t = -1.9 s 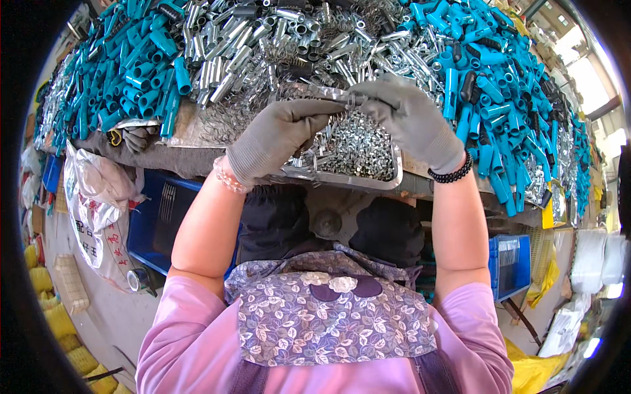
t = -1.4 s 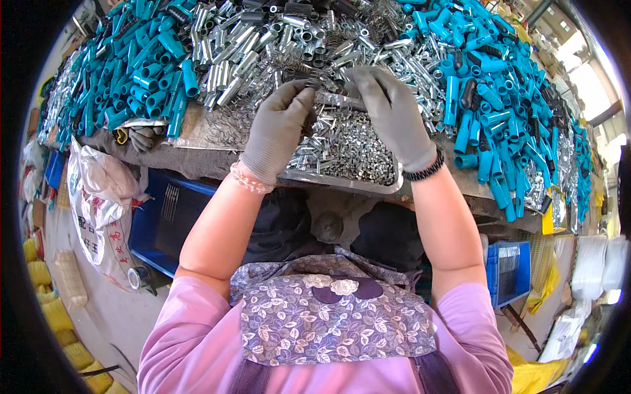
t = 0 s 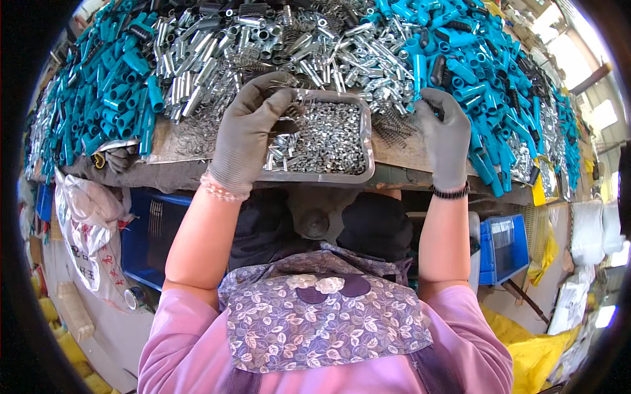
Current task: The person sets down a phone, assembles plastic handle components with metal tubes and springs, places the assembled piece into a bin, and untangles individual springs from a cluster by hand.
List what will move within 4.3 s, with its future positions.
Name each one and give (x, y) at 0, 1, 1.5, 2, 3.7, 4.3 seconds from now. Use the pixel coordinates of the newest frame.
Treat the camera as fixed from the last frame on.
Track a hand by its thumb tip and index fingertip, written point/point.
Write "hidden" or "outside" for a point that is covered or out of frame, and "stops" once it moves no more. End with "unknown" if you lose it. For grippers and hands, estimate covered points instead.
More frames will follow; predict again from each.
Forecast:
tangled cluster of metal springs: (288, 106) (267, 94) (255, 76) (246, 64) (196, 116) (278, 130)
left hand: (284, 92)/(287, 79) (265, 101)/(265, 70) (180, 107)/(184, 80) (244, 80)/(240, 51) (190, 109)/(192, 96) (279, 121)/(277, 104)
right hand: (419, 102)/(421, 93) (411, 117)/(415, 110) (317, 160)/(312, 115) (311, 102)/(306, 82) (283, 40)/(285, 35) (311, 117)/(310, 101)

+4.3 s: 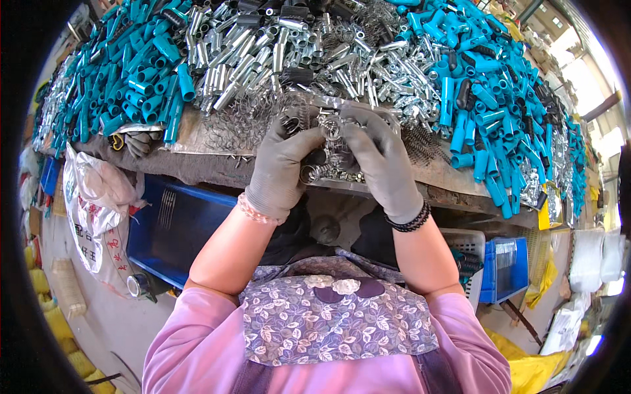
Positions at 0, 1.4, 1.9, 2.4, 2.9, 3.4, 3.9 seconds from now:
tangled cluster of metal springs: (317, 136) (329, 123) (358, 117) (371, 110) (353, 128) (349, 89) (348, 164)
left hand: (320, 127)/(318, 111) (340, 131)/(346, 116) (365, 109)/(366, 107) (379, 113)/(377, 105) (357, 92)/(370, 120) (334, 74)/(351, 77) (348, 174)/(356, 153)
right hand: (354, 128)/(350, 112) (426, 121)/(428, 113) (378, 131)/(376, 117) (395, 126)/(395, 119) (423, 119)/(428, 115) (391, 128)/(397, 114) (433, 134)/(438, 123)

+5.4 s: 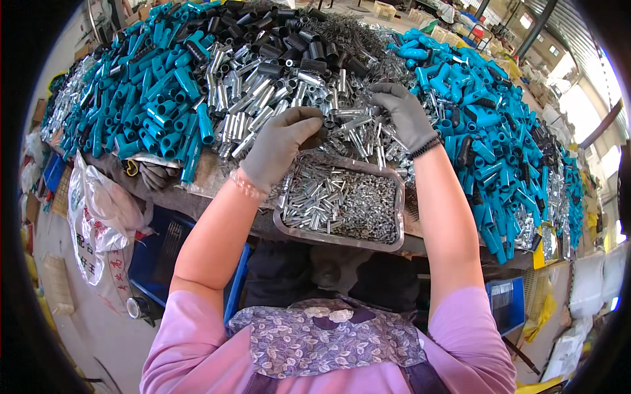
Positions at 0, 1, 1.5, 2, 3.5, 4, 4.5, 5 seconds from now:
tangled cluster of metal springs: (317, 130) (352, 165) (348, 182) (367, 178) (368, 178) (370, 180) (371, 184) (371, 188)
left hand: (315, 120)/(322, 116) (347, 162)/(347, 146) (345, 159)/(358, 159) (357, 161)/(372, 158) (377, 195)/(368, 174) (377, 192)/(370, 180) (376, 199)/(372, 169) (366, 199)/(374, 166)
right hand: (376, 98)/(371, 91) (380, 184)/(377, 176) (397, 196)/(396, 186) (364, 203)/(362, 192) (396, 188)/(389, 182) (389, 195)/(398, 190) (392, 200)/(399, 187) (396, 200)/(400, 191)

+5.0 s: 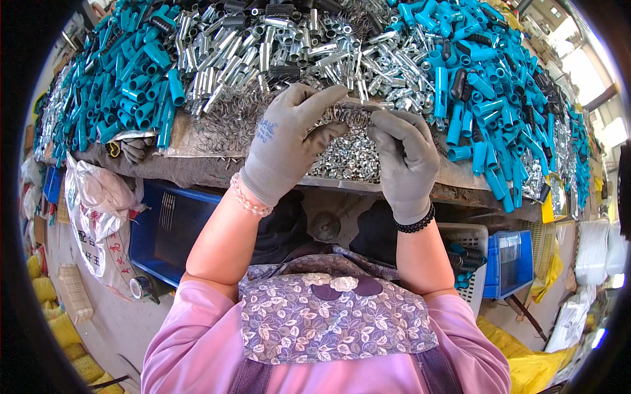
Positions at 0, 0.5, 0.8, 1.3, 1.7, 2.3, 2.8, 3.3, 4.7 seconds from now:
tangled cluster of metal springs: (343, 117) (342, 118) (344, 118) (350, 122) (355, 121) (355, 117) (332, 116) (328, 122) (333, 124)
left hand: (339, 131)/(343, 93) (333, 130)/(346, 96) (337, 135)/(350, 100) (331, 136)/(353, 106) (327, 135)/(351, 110) (322, 134)/(338, 121) (322, 120)/(306, 95) (329, 134)/(323, 107) (312, 110)/(319, 131)
right hand: (375, 130)/(377, 118) (374, 132)/(375, 119) (378, 130)/(375, 117) (382, 130)/(378, 119) (380, 127)/(374, 117) (374, 122)/(366, 107) (353, 130)/(361, 122) (356, 134)/(350, 123) (360, 128)/(358, 117)

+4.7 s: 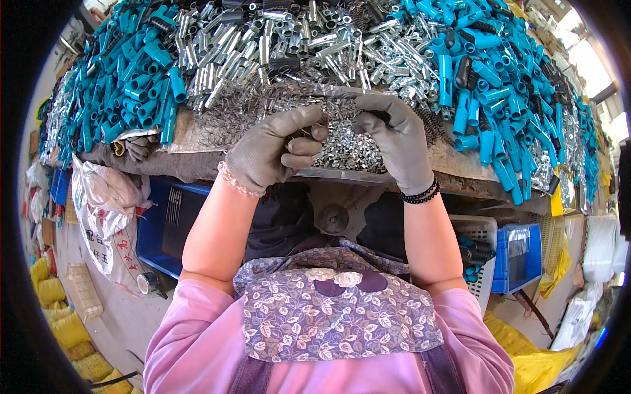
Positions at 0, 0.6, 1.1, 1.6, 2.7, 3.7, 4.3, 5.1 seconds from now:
tangled cluster of metal springs: (333, 114) (335, 124) (311, 111) (329, 115) (323, 121) (218, 70) (276, 67) (352, 69)
left hand: (310, 101)/(319, 122) (324, 122)/(322, 135) (315, 114)/(307, 110) (336, 131)/(333, 124) (337, 139)/(332, 118) (231, 74)/(220, 59) (279, 73)/(269, 51) (358, 70)/(363, 65)
right hand: (361, 117)/(358, 106) (361, 132)/(359, 120) (370, 121)/(367, 110) (366, 118)/(370, 109) (364, 124)/(358, 120) (425, 111)/(431, 102) (352, 51)/(349, 39) (363, 80)/(356, 56)

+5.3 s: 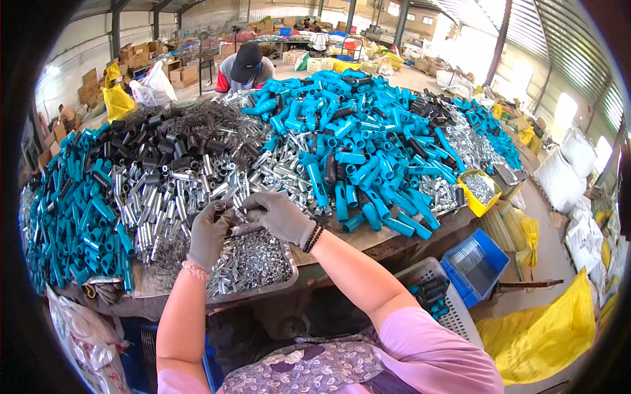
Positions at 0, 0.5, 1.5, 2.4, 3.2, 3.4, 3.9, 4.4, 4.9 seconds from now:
tangled cluster of metal springs: (227, 211) (227, 215) (158, 218) hidden hidden hidden hidden hidden hidden
shiny metal tube: hidden hidden hidden hidden hidden (138, 215) (125, 195) (215, 309) (244, 328)
slim metal valve rod: hidden hidden hidden hidden hidden hidden (300, 165) (267, 190) (276, 324)
single dark coil spring: hidden hidden hidden (339, 219) (331, 228) (335, 226) (323, 247) (309, 272) (291, 304)
left hand: (231, 210)/(233, 207) (234, 218)/(229, 211) (164, 222)/(154, 209) (217, 266)/(217, 253) (126, 251)/(122, 244) (143, 214)/(138, 207) (127, 205)/(124, 192) (227, 315)/(214, 297) (231, 328)/(244, 319)
right hand: (251, 218)/(245, 210) (246, 210)/(243, 203) (332, 210)/(331, 205) (336, 215)/(337, 212) (333, 229)/(333, 214) (334, 229)/(335, 212) (302, 174)/(297, 160) (293, 203)/(287, 194) (303, 325)/(295, 321)

